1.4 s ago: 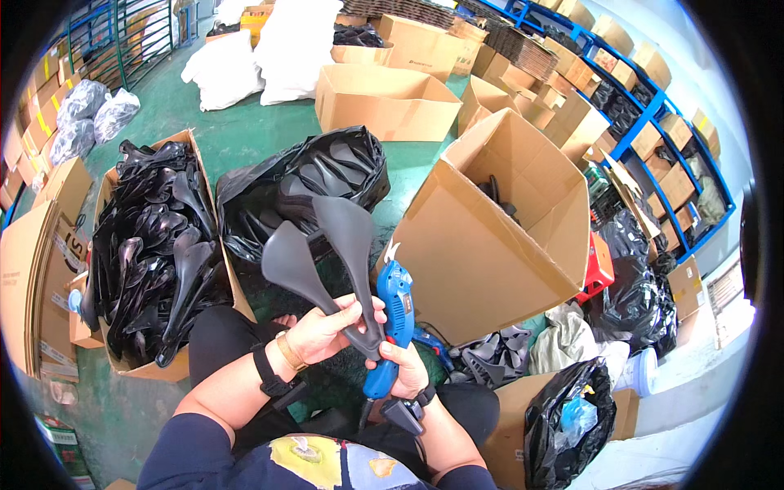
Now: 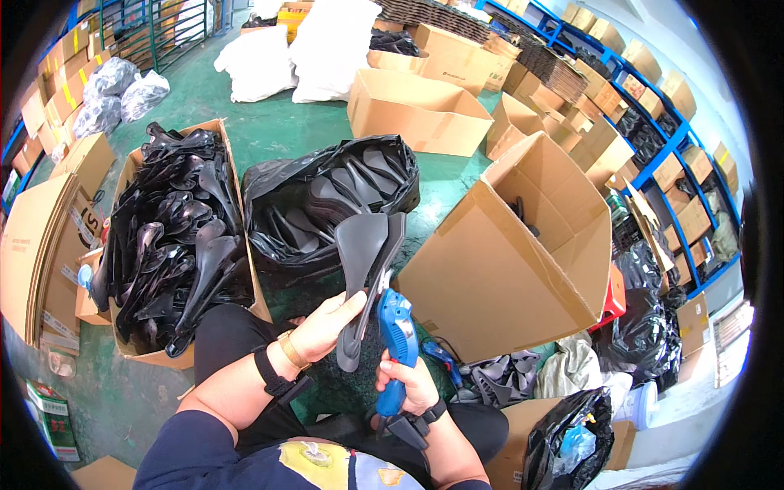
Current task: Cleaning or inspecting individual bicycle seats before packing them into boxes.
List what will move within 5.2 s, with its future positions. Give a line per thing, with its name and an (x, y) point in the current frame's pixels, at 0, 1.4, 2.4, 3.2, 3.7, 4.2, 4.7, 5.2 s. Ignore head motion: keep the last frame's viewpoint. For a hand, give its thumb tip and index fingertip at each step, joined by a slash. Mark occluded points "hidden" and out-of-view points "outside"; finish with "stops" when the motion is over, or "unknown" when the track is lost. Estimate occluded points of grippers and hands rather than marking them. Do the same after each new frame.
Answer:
blue electric scissors: (398, 341) (380, 367) (390, 343) (398, 353) (439, 326) (452, 317) (417, 342) (390, 354)
black split bicycle seat pad: (365, 276) (335, 306) (340, 342) (342, 337) (360, 328) (375, 322) (336, 279) (338, 276)
left hand: (364, 290)/(385, 291) (337, 261)/(352, 281) (345, 299)/(360, 323) (356, 303)/(367, 324) (374, 320)/(372, 330) (384, 386)/(396, 336) (350, 282)/(350, 291) (347, 282)/(355, 292)
right hand: (383, 365)/(384, 358) (374, 391)/(371, 386) (381, 367)/(379, 363) (392, 381)/(388, 375) (421, 351)/(421, 340) (429, 337)/(438, 327) (404, 366)/(401, 359) (378, 380)/(377, 377)

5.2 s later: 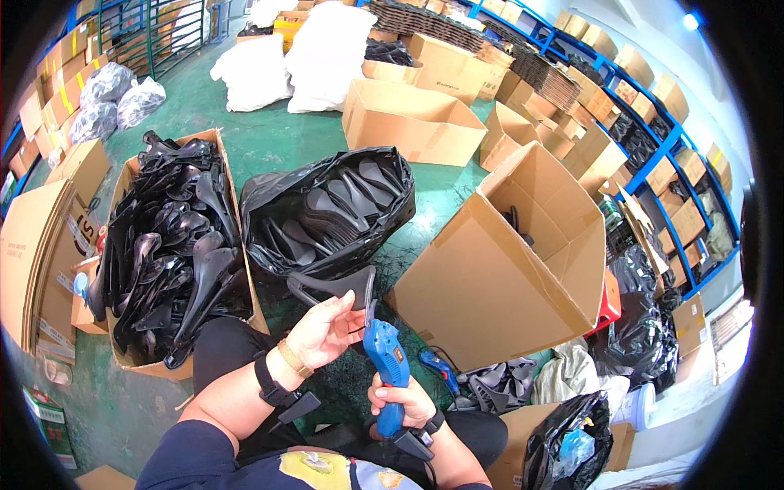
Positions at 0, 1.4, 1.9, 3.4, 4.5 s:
blue electric scissors: (390, 365) (392, 365) (383, 368) hidden (427, 341)
black split bicycle seat pad: (337, 289) (333, 254) (326, 253) (364, 283) (380, 335)
left hand: (346, 295)/(354, 305) (333, 282)/(329, 248) (329, 278)/(325, 251) (349, 292)/(361, 277) (369, 343)/(383, 329)

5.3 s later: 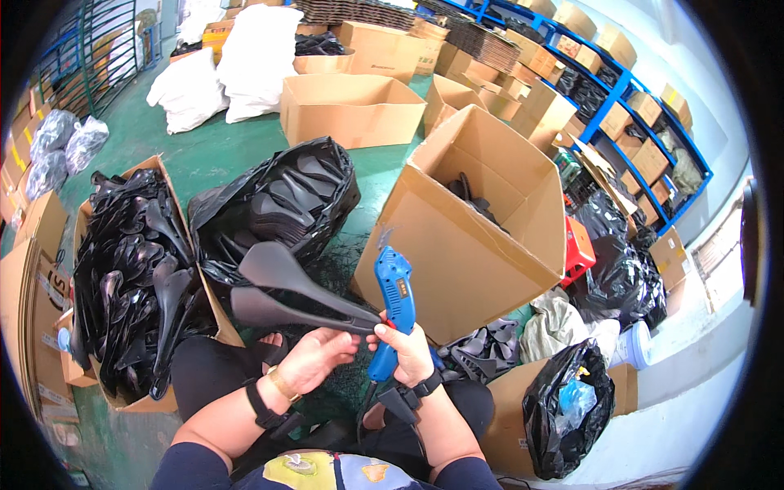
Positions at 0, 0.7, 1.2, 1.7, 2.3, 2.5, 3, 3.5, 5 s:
blue electric scissors: (397, 301) (353, 348) (361, 341) (353, 361) (363, 346) (367, 336) (426, 297) (404, 305) (373, 337)
black split bicycle seat pad: (294, 298) (253, 294) (263, 270) (270, 249) (298, 265) (303, 270) (321, 288) (362, 349) (291, 309)
left hand: (347, 335)/(358, 331) (283, 281)/(290, 285) (294, 286)/(305, 285) (290, 281)/(300, 257) (310, 308)/(325, 282) (313, 316)/(332, 288) (324, 331)/(341, 308) (347, 327)/(348, 315) (273, 269)/(285, 253)
right hand: (381, 326)/(384, 315) (345, 376)/(344, 369) (354, 369)/(353, 365) (351, 390)/(346, 385) (356, 375)/(351, 369) (356, 363)/(355, 358) (411, 319)/(408, 312) (386, 332)/(392, 314) (364, 365)/(364, 357)

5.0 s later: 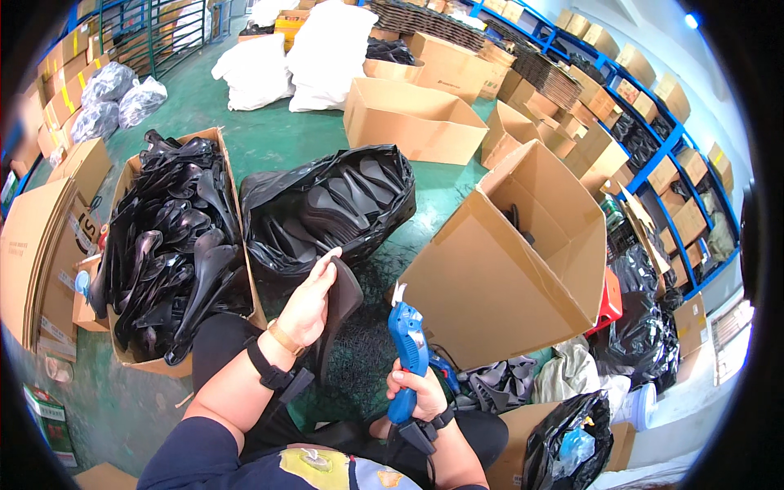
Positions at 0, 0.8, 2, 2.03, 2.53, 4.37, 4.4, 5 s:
blue electric scissors: (410, 349) (385, 367) (434, 320) (432, 320) (413, 344) (377, 372) (377, 370) (389, 351)
black split bicycle seat pad: (338, 306) (338, 283) (380, 294) (376, 295) (357, 283) (338, 289) (339, 288) (339, 315)
left hand: (329, 264)/(343, 251) (354, 285)/(357, 298) (343, 294)/(331, 278) (348, 299)/(344, 288) (354, 297)/(341, 274) (348, 282)/(365, 264) (347, 283)/(365, 266) (349, 331)/(353, 336)
right hand: (396, 375)/(397, 366) (376, 395)/(375, 388) (413, 340)/(418, 333) (408, 342)/(415, 335) (399, 372)/(393, 363) (369, 397)/(367, 393) (369, 396)/(367, 392) (377, 373)/(374, 371)

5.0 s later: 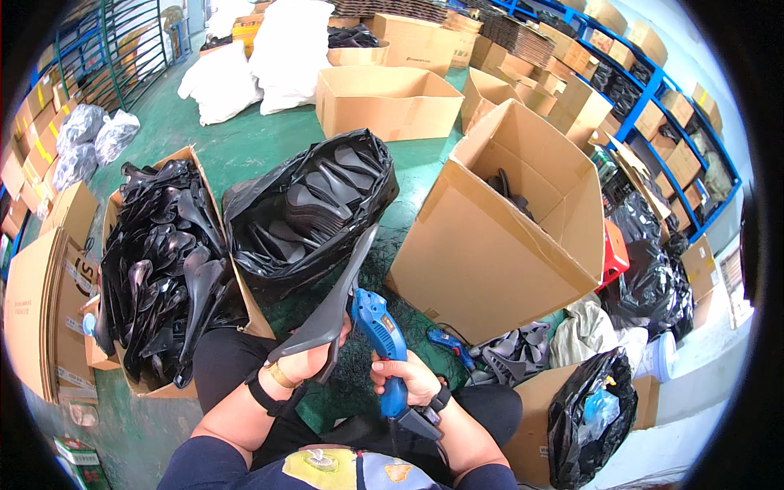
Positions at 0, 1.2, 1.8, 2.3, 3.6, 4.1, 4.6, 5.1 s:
blue electric scissors: (386, 341) (463, 304) (536, 290) (540, 307) (514, 299) (503, 305) (337, 254) (288, 259)
black split bicycle seat pad: (328, 312) (395, 284) hidden hidden hidden hidden hidden hidden
stack of black bicycle seat pads: hidden hidden hidden (306, 205) (249, 238) (254, 272) (258, 271) (247, 274)
left hand: (341, 326)/(346, 331) (338, 297)/(331, 271) (291, 196)/(295, 203) (329, 200)/(325, 221) (230, 259)/(249, 258) (226, 284)/(244, 282) (224, 287)/(243, 286) (232, 285)/(252, 284)
right hand: (377, 365)/(374, 363) (446, 341)/(445, 315) (514, 318)/(512, 303) (518, 336)/(516, 320) (495, 322)/(493, 308) (485, 324)/(484, 312) (329, 274)/(328, 260) (283, 280)/(280, 267)

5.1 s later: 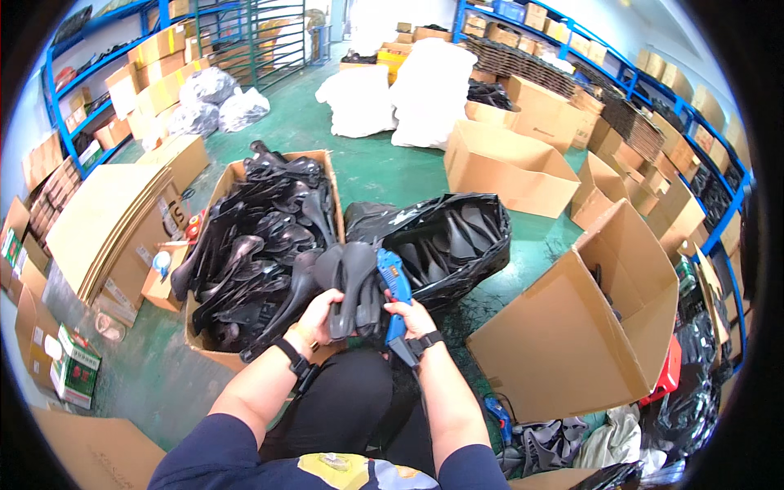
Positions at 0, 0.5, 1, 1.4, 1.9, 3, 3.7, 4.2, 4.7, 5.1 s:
blue electric scissors: (397, 289) (340, 255) (353, 286) (460, 367) (473, 384) (473, 405) (470, 410) (483, 388) (466, 410) (456, 415)
stack of black bicycle seat pads: (353, 288) (291, 259) (274, 282) (275, 289) stops
black split bicycle seat pad: hidden hidden (218, 267) (224, 231) (460, 315) (454, 297) (472, 326) (462, 331) (429, 342) (430, 362)
left hand: (341, 293)/(358, 300) (271, 277)/(296, 272) (228, 287)/(224, 289) (220, 245)/(233, 245) (472, 355)/(477, 351) (455, 316)/(466, 323) (465, 340)/(479, 350) (471, 362)/(476, 366) (434, 305)/(442, 325) (444, 323)/(447, 346)
right hand: (387, 306)/(386, 294) (328, 285)/(332, 264) (345, 314)/(341, 289) (450, 392)/(446, 371) (461, 391)/(461, 378) (462, 423)/(458, 412) (454, 430)/(452, 422) (468, 402)/(465, 394) (452, 429)/(450, 421) (443, 434)/(442, 427)

